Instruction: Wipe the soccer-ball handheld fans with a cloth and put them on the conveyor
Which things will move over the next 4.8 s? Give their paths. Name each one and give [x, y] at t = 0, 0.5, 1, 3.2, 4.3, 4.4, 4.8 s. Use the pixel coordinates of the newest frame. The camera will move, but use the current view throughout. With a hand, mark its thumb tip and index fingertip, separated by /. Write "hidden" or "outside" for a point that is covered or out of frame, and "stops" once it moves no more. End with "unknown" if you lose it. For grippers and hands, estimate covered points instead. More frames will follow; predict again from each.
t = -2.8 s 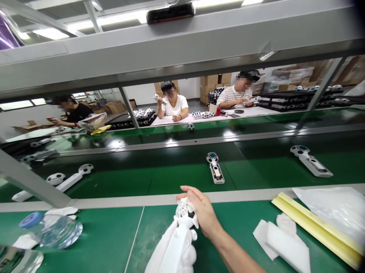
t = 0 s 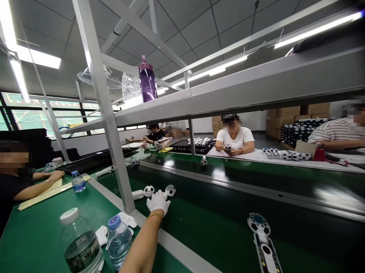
white soccer-ball handheld fan: [164, 195] [191, 216] outside outside outside outside outside
left hand: [168, 200]/[162, 192] [195, 211]/[196, 218] outside outside outside outside outside

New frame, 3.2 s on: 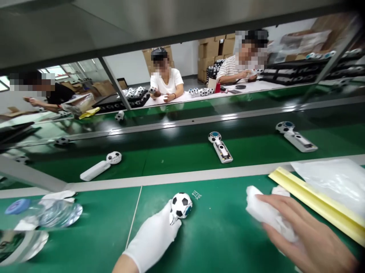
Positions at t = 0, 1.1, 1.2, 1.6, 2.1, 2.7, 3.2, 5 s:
white soccer-ball handheld fan: [179, 212] [179, 212] [179, 211] [178, 211] [179, 211] [178, 211] [178, 212] [179, 226]
white foam sponge block: [269, 213] [205, 222] [207, 218] [198, 217] [204, 213] [202, 218] [198, 217] [268, 212]
left hand: [176, 221]/[177, 204] [178, 218]/[180, 202] [177, 218]/[180, 202] [178, 218]/[181, 200] [180, 216]/[180, 199] [180, 216]/[182, 202] [179, 217]/[181, 201] [190, 212]/[200, 224]
right hand: [266, 225]/[256, 202] [220, 231]/[195, 216] [220, 230]/[195, 212] [214, 228]/[193, 217] [219, 223]/[195, 211] [219, 228]/[194, 212] [213, 222]/[192, 213] [182, 181]/[175, 173]

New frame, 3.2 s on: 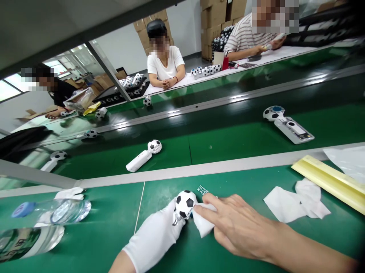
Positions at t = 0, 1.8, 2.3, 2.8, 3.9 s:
white soccer-ball handheld fan: [183, 209] [182, 230] [183, 202] [179, 222] [174, 215]
crumpled white cloth: hidden hidden [218, 185] [186, 230] [210, 183]
white foam sponge block: [204, 218] [295, 220] stops
left hand: [184, 216]/[186, 196] [195, 213]/[207, 226] [188, 212]/[188, 205] [194, 229]/[196, 222] [172, 206]/[187, 207]
right hand: [221, 223]/[197, 213] [183, 180]/[175, 171] [209, 165]/[205, 163] [172, 191]/[162, 190] [215, 160]/[210, 154]

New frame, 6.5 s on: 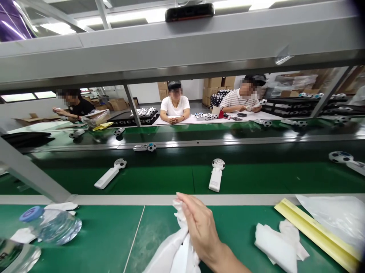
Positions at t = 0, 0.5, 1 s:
white soccer-ball handheld fan: [184, 246] [188, 239] [189, 241]
crumpled white cloth: [181, 212] [194, 202] [196, 202]
right hand: [186, 204]/[178, 193] [189, 197]/[185, 197] [191, 197]/[190, 197]

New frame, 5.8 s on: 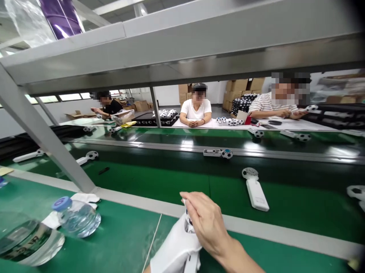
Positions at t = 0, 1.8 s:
white soccer-ball handheld fan: [191, 243] [197, 239]

